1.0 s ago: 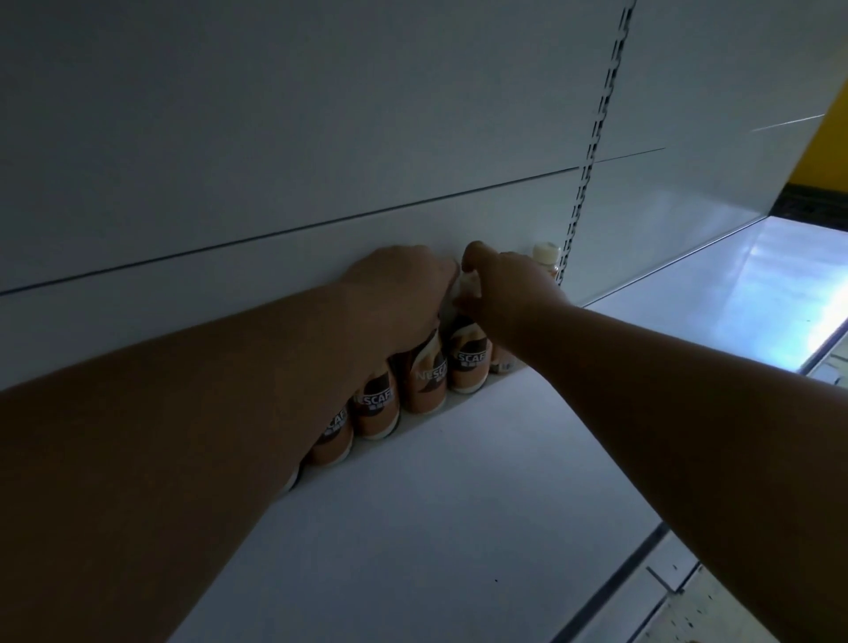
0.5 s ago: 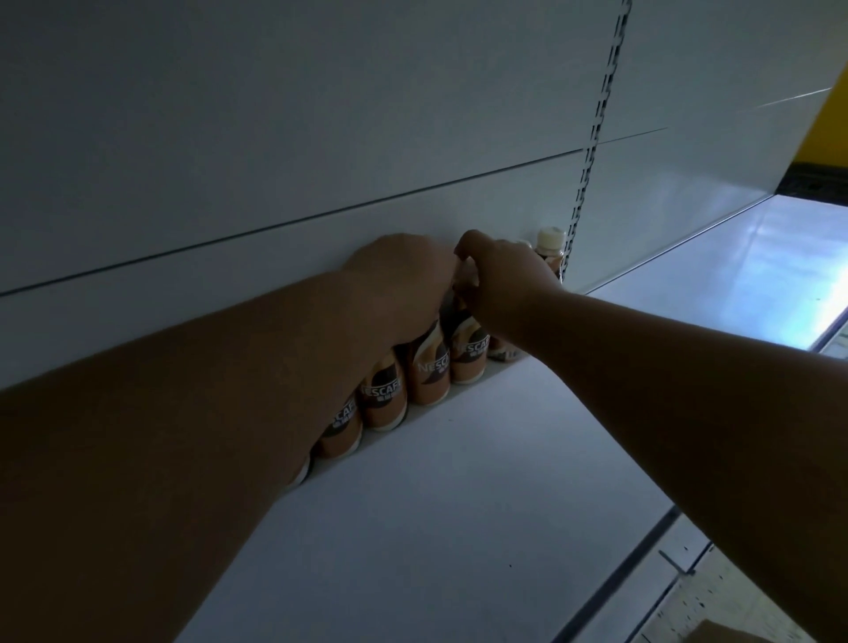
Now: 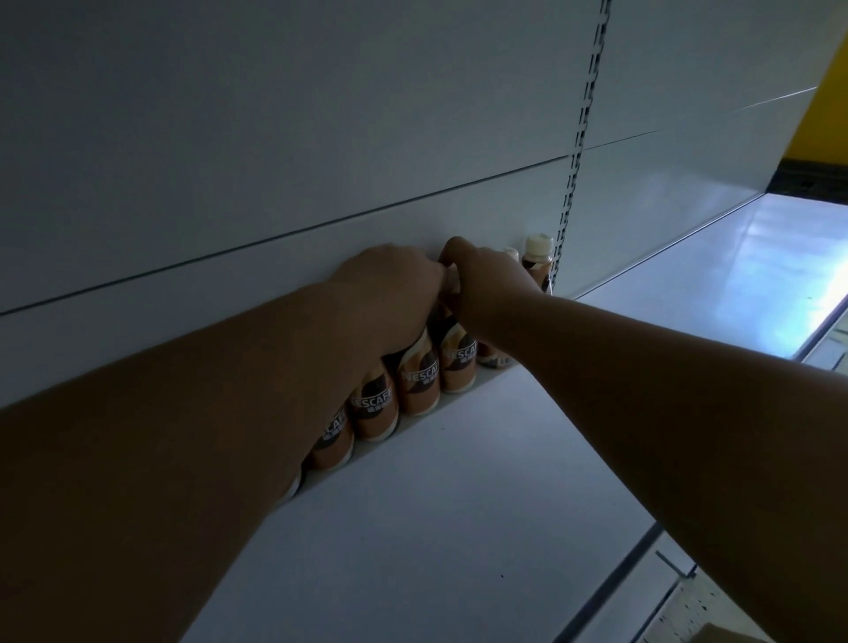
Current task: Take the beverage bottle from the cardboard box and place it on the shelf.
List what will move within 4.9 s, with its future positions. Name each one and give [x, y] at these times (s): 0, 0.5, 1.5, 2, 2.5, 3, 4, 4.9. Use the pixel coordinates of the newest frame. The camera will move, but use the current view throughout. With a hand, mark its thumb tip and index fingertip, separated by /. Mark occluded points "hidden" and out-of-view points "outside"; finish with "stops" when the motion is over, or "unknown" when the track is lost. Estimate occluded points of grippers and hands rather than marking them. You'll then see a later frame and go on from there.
Nescafe coffee bottle: [535, 268] [538, 305] [545, 307] [536, 306] [530, 308] [530, 309] [526, 297] [526, 297]
Nescafe coffee bottle: [496, 349] [496, 349] [503, 325] [498, 325] [500, 323] [498, 327] [492, 312] [492, 312]
left hand: [429, 299]/[435, 279] [477, 274]/[478, 255] [525, 272]/[514, 254] [514, 268]/[509, 250] [516, 256]/[504, 246] [509, 257]/[502, 249] [364, 415]/[357, 389] [206, 539]/[208, 561]
right hand: [447, 281]/[443, 262] [540, 261]/[528, 251] [568, 260]/[545, 243] [535, 260]/[530, 235] [529, 257]/[514, 241] [528, 253]/[521, 235] [461, 343]/[445, 318] [292, 503]/[298, 489]

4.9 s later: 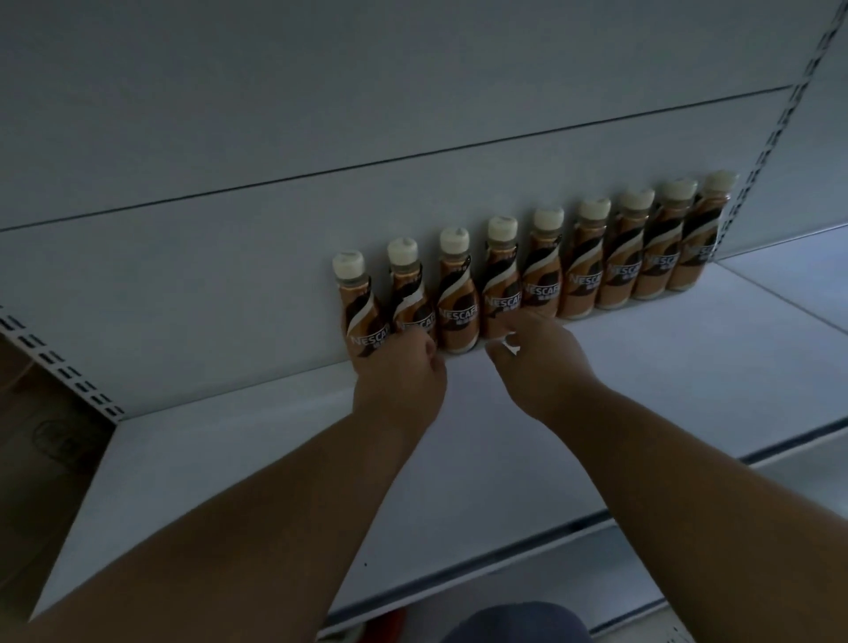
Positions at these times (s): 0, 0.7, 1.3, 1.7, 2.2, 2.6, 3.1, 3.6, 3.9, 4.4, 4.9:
Nescafe coffee bottle: [583, 261] [583, 261] [583, 261] [583, 261] [583, 261] [583, 261] [583, 261] [583, 261] [587, 265] [582, 274] [580, 280]
Nescafe coffee bottle: [541, 269] [541, 269] [541, 269] [541, 269] [541, 269] [543, 278] [542, 280] [543, 282] [540, 295] stops
Nescafe coffee bottle: [501, 280] [501, 280] [501, 280] [501, 285] [500, 292] [501, 308] stops
Nescafe coffee bottle: [457, 293] [460, 303] [458, 301] [462, 323] stops
left hand: [433, 346]/[433, 359] [449, 270]/[456, 243] [465, 234]/[466, 218] [510, 217]/[514, 197] [512, 222]/[511, 208] [557, 208]/[564, 196] [563, 204]/[557, 196] [567, 211]/[564, 201] [619, 207]/[609, 187] [625, 214]/[620, 182] [656, 192]/[652, 177]
right hand: [489, 338]/[491, 333] [470, 332]/[465, 334] [463, 332]/[459, 321] [509, 312]/[511, 306] [519, 306]/[516, 313] [547, 305]/[549, 286] [544, 295]/[555, 290] [545, 297]/[559, 297] [587, 287]/[591, 284] [597, 282]/[601, 282] [627, 278]/[627, 274]

